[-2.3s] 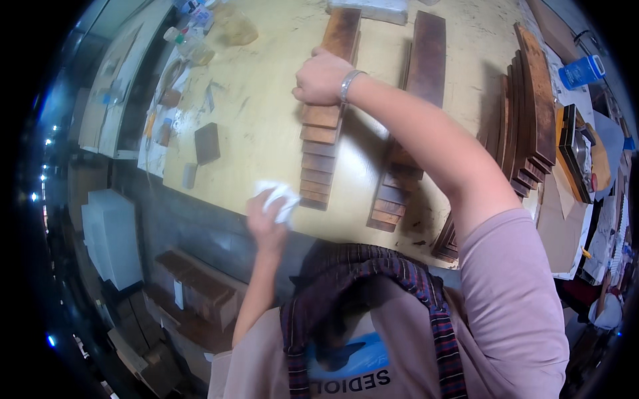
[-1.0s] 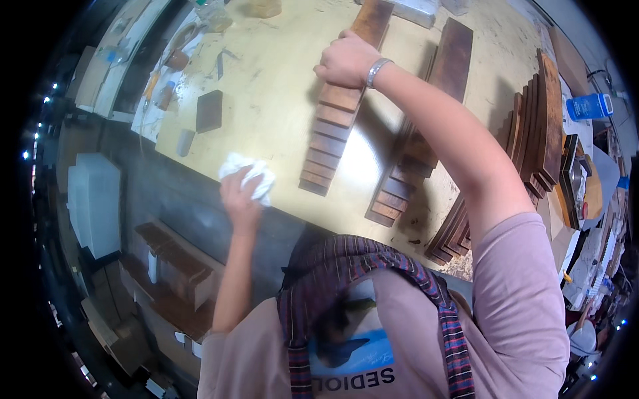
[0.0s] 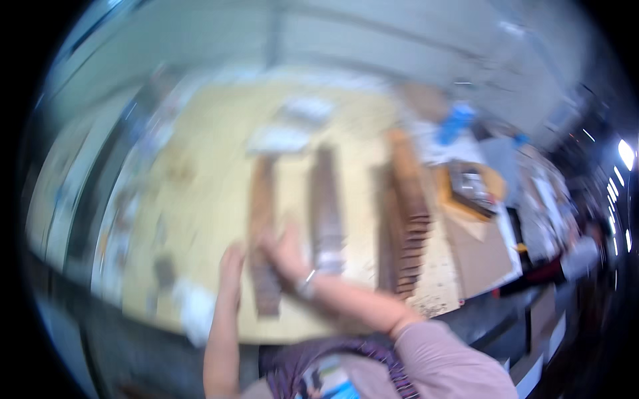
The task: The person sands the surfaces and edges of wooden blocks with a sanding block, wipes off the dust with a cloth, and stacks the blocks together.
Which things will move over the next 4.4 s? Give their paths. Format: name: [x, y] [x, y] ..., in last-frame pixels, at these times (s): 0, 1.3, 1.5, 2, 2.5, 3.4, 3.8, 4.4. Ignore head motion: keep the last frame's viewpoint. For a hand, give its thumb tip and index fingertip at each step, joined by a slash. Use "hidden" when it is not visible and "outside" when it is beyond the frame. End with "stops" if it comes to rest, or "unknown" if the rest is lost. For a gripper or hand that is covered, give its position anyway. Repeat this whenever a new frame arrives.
stack of brown wooden slats: [264, 237] hidden hidden hidden hidden hidden [242, 257] [243, 256]
left hand: [234, 251]/[239, 246] [313, 277]/[320, 273] [318, 285]/[326, 281] [322, 294]/[330, 289] [317, 295]/[325, 289] [255, 285]/[265, 274] [214, 259]/[220, 268] [226, 190]/[235, 192]
right hand: [258, 238]/[279, 222] [264, 227]/[277, 228] [268, 229]/[283, 231] [269, 232]/[289, 231] [267, 234]/[287, 229] [241, 235]/[259, 224] [230, 281]/[252, 248] [230, 285]/[249, 250]

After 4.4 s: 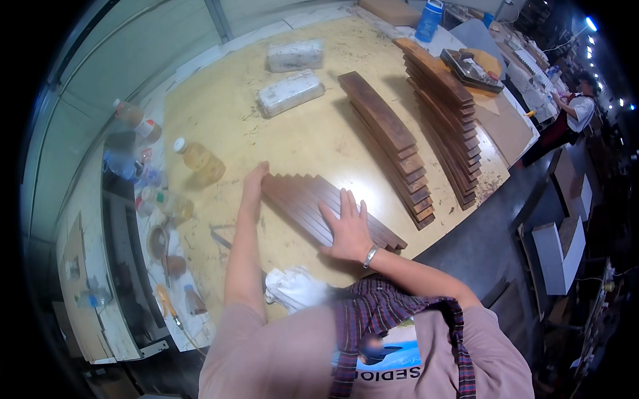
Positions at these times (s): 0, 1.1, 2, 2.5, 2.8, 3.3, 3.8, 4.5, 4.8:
stack of brown wooden slats: [321, 211] [318, 217] [303, 167] [290, 121] stops
stack of dark brown wooden slats: [389, 145] [389, 145] [389, 145] [389, 145] [389, 145] [388, 158] [416, 194] [417, 215] [429, 235]
left hand: [261, 165]/[268, 164] [299, 246]/[308, 194] [291, 203]/[283, 160] [293, 132]/[277, 104] [336, 80]/[317, 73] [363, 104]/[349, 98] [383, 134]/[374, 139] [390, 171]/[382, 167] [386, 199]/[384, 186]
right hand: [324, 247]/[324, 203] [323, 246]/[317, 205] [323, 157]/[337, 130] [396, 232]/[401, 216] [411, 240]/[435, 216] [412, 234]/[426, 214] [430, 253]/[443, 238] [447, 230]/[435, 230] [461, 237]/[448, 240]

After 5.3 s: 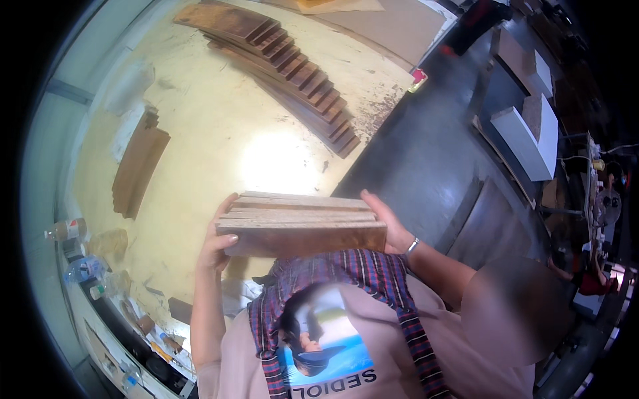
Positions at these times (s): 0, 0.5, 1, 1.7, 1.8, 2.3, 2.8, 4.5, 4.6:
stack of dark brown wooden slats: [303, 224] [238, 194] [233, 200] [229, 199] [230, 198] [240, 201] [238, 202] [219, 188] [219, 188]
left hand: [235, 238]/[237, 196] [198, 244]/[180, 199] [219, 245]/[184, 215] [183, 219]/[180, 203] [178, 217]/[179, 204] [180, 209]/[208, 232] [185, 208]/[219, 239] [167, 174]/[183, 172] [167, 175]/[182, 172]
right hand: [363, 192]/[352, 195] [281, 143]/[278, 135] [278, 152]/[271, 126] [280, 156]/[279, 134] [284, 150]/[282, 134] [286, 127]/[316, 163] [266, 140]/[299, 188] [284, 212]/[282, 207] [286, 211]/[283, 207]

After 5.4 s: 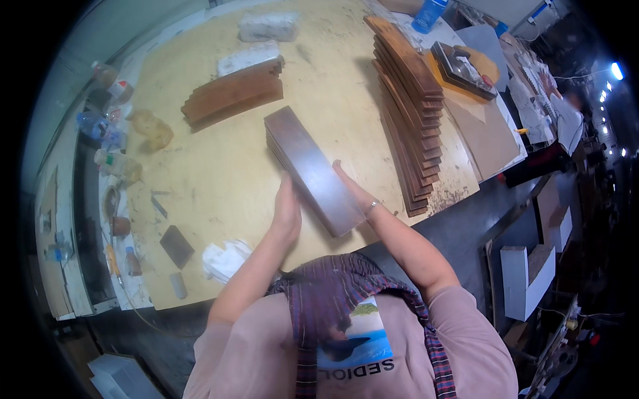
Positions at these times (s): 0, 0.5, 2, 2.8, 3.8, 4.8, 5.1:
left hand: [283, 170]/[298, 166] [281, 168]/[310, 171] [304, 202]/[296, 177] [310, 234]/[296, 194] [315, 221]/[298, 192] [313, 232]/[300, 195] [314, 241]/[301, 204]
right hand: [333, 161]/[308, 173] [326, 170]/[306, 173] [321, 198]/[328, 173] [326, 217]/[333, 191] [326, 201]/[333, 200] [327, 203]/[330, 198] [326, 216]/[329, 212]

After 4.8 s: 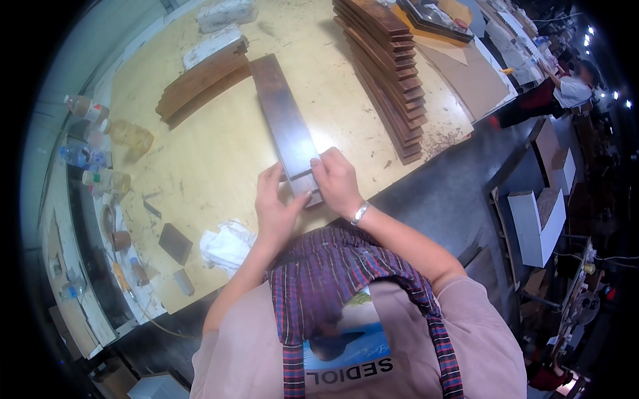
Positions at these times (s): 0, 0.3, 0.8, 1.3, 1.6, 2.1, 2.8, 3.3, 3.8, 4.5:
stack of dark brown wooden slats: [287, 131] [286, 131] [286, 128] [287, 127] [285, 123] [286, 124] [287, 124] [281, 120] [279, 120] [274, 115]
left hand: [304, 196]/[282, 160] [307, 206]/[286, 169] [307, 199]/[287, 171] [310, 203]/[289, 171] [311, 201]/[286, 169] [308, 206]/[279, 164] [313, 213]/[294, 174] [306, 201]/[294, 181] [309, 209]/[296, 191] [296, 194]/[293, 183]
right hand: [312, 162]/[315, 158] [314, 176]/[317, 172] [310, 168]/[320, 168] [319, 171]/[320, 163] [313, 170]/[321, 173] [316, 162]/[320, 137] [316, 179]/[317, 169] [311, 173]/[321, 177] [305, 190]/[319, 182] [296, 181]/[311, 174]

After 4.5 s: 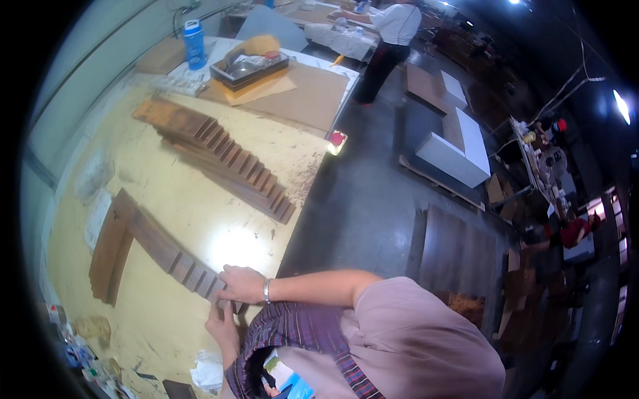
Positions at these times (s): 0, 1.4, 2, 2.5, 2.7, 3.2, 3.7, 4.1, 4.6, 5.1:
left hand: [228, 304]/[220, 296] [242, 307]/[224, 299] [249, 309]/[219, 295] [245, 309]/[214, 294] [243, 306]/[205, 294] [243, 309]/[208, 296] [236, 307]/[214, 300] [233, 306]/[215, 300] [210, 292]/[194, 285] [230, 300]/[201, 289]
right hand: [219, 295]/[227, 280] [226, 292]/[231, 279] [235, 297]/[233, 278] [251, 299]/[236, 282] [248, 297]/[227, 273] [248, 295]/[224, 274] [245, 293]/[228, 280] [244, 291]/[228, 280] [209, 269]/[213, 267] [220, 282]/[226, 274]

